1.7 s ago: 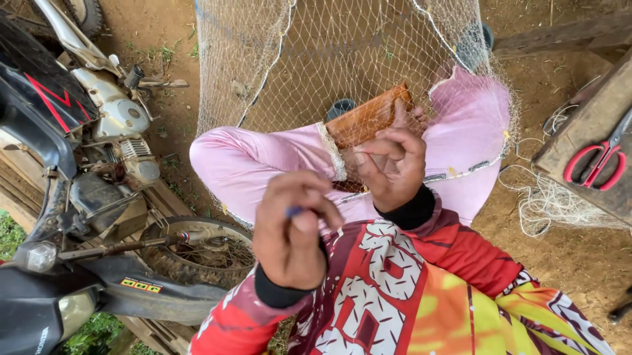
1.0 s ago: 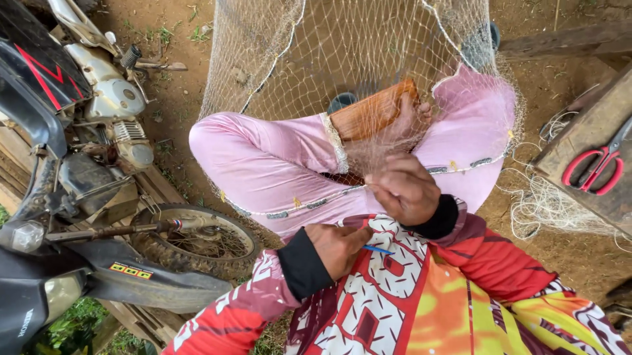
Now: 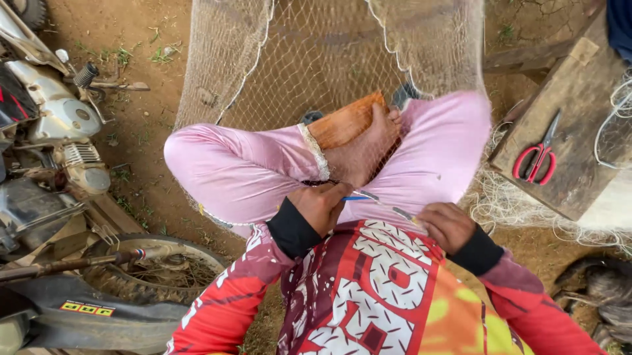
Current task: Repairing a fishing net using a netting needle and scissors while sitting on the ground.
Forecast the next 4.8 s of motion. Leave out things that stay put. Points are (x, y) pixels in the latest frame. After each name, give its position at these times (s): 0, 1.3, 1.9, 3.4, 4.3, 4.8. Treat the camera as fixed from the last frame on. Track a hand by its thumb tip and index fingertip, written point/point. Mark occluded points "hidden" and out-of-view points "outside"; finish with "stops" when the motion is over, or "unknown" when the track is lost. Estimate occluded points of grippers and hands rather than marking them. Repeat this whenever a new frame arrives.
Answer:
blue netting needle: (350, 198) (341, 192) (341, 202) hidden (406, 170) (371, 210)
fishing net: (326, 84) (347, 64) (363, 61) (391, 80) (385, 89) (370, 93)
left hand: (342, 200)/(344, 195) (331, 196)/(339, 188) (336, 205)/(348, 195) (349, 141)/(342, 131) (393, 167)/(400, 149) (368, 221)/(373, 205)
right hand: (425, 225)/(418, 217) (391, 203)/(388, 192) (398, 210)/(393, 197) (335, 181)/(332, 177) (332, 191)/(334, 184) (343, 174)/(347, 164)

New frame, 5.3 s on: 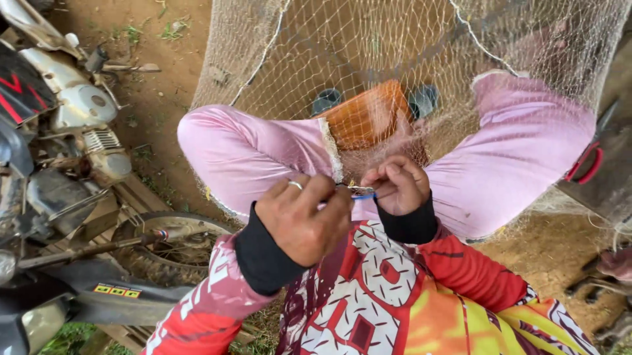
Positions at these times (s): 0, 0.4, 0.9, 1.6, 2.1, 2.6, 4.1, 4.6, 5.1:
blue netting needle: (355, 196) (368, 178) (381, 193) (397, 229) (410, 240) (393, 225) (398, 180) (304, 221) (358, 230)
fishing net: (385, 84) (380, 89) (373, 93) (377, 109) (377, 105) (379, 104) (401, 93) (402, 95) (397, 101)
left hand: (350, 204)/(344, 195) (358, 184)/(356, 177) (384, 203)/(385, 188) (377, 239)/(386, 220) (387, 241)/(401, 230) (369, 231)/(383, 218) (393, 197)/(394, 165) (319, 231)/(332, 213) (344, 237)/(353, 224)
right hand: (393, 167)/(386, 171) (391, 179)/(384, 182) (365, 182)/(358, 176) (405, 176)/(397, 183) (404, 178)/(397, 186) (408, 180)/(402, 181) (380, 197)/(398, 152) (369, 176)/(402, 157) (362, 203)/(356, 204)

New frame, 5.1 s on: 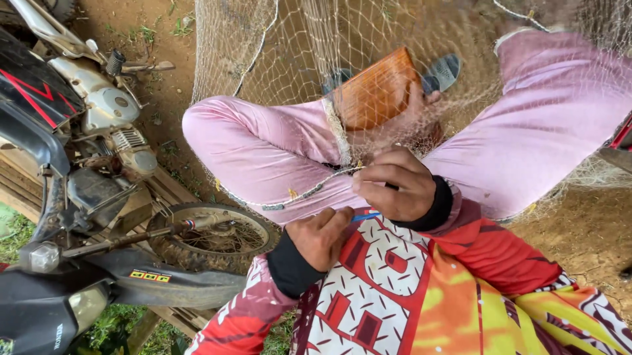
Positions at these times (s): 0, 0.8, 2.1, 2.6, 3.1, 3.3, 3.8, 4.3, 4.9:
blue netting needle: (360, 217) (292, 184) (528, 339) (374, 175) (397, 184) (389, 322) (398, 216) (415, 226) (420, 230)
fishing net: (390, 74) (403, 71) (386, 60) (386, 50) (369, 58) (373, 60) (379, 69) stops
left hand: (345, 224)/(354, 211) (300, 186)/(312, 148) (498, 333)/(518, 324) (356, 183)/(359, 161) (393, 179)/(395, 176) (404, 279)/(383, 257) (388, 225)/(397, 210) (396, 233)/(408, 219) (401, 235)/(413, 221)
right hand: (357, 188)/(352, 190) (343, 202)/(338, 201) (395, 167)/(397, 158) (421, 165)/(414, 164) (397, 163)/(393, 165) (392, 151)/(388, 157) (416, 168)/(410, 169) (418, 163)/(410, 166) (416, 176)/(414, 165)

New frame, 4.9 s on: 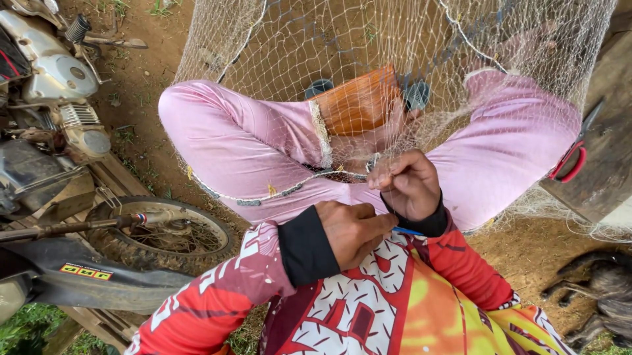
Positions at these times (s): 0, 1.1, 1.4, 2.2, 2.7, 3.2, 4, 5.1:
blue netting needle: (401, 231) (334, 160) (335, 161) (353, 210) (346, 216) (344, 217) (330, 168) (356, 157)
fishing net: (375, 79) (384, 68) (383, 68) (385, 70) (383, 79) (377, 77) (363, 66) (355, 75)
left hand: (383, 235)/(394, 222) (360, 168)/(371, 151) (356, 172)/(371, 153) (372, 212)/(377, 206) (336, 215)/(352, 203) (331, 218)/(348, 207) (327, 163)/(339, 152) (371, 168)/(375, 167)
right hand: (397, 182)/(396, 171) (402, 182)/(427, 140) (402, 180)/(425, 144) (381, 159)/(419, 145) (359, 174)/(364, 169) (347, 160)/(351, 158) (406, 181)/(399, 176) (397, 158)/(398, 159)

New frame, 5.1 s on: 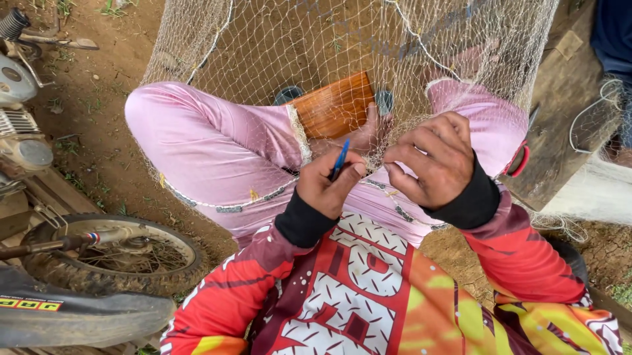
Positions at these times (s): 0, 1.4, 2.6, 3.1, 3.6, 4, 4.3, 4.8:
blue netting needle: (340, 160) hidden (400, 284) stops
red-handled scissors: (521, 153) (521, 153) (531, 168) (504, 223) (419, 208) (292, 202) (314, 156) (302, 157)
fishing net: (341, 79) (352, 62) (352, 76) (352, 76) (352, 76) (352, 76) (354, 75) (352, 81)
left hand: (361, 168)/(364, 166) (414, 303)/(409, 313) (394, 212)/(404, 199) (453, 222)/(462, 186) (409, 235)/(414, 184) (330, 201)/(306, 188) (349, 151)/(324, 139) (345, 155)/(316, 136)
right hand: (386, 156)/(387, 158) (391, 151)/(395, 147) (537, 175)/(535, 172) (484, 251)/(494, 259) (411, 246)/(413, 239) (393, 161)/(397, 159) (362, 134)/(379, 118) (386, 155)/(393, 158)

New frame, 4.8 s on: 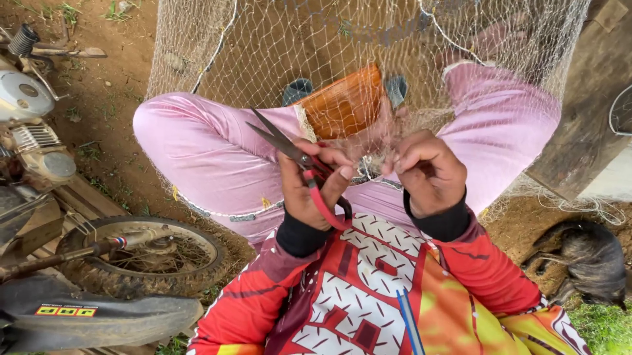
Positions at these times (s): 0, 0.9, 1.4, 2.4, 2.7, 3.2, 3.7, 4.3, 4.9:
red-handled scissors: (307, 168) (313, 169) (344, 223) (352, 207) (350, 207) (350, 204) (354, 203) (355, 204) (307, 214)
fishing net: (355, 84) (353, 84) (345, 87) (343, 87) (342, 90) (343, 92) (341, 96) (340, 93) (339, 86)
left hand: (351, 167)/(319, 148) (351, 167)/(323, 147) (364, 245)/(358, 220) (362, 220)/(358, 193) (362, 219)/(358, 192) (361, 217)/(360, 188) (366, 215)/(366, 185) (368, 218)/(367, 188) (349, 209)/(331, 188)
right hand: (396, 163)/(404, 167) (370, 171)/(365, 165) (388, 166)/(383, 159) (395, 165)/(394, 158) (396, 165)/(396, 160) (396, 169)/(395, 164) (396, 170)/(399, 169) (395, 171)/(399, 172) (398, 159)/(399, 156)

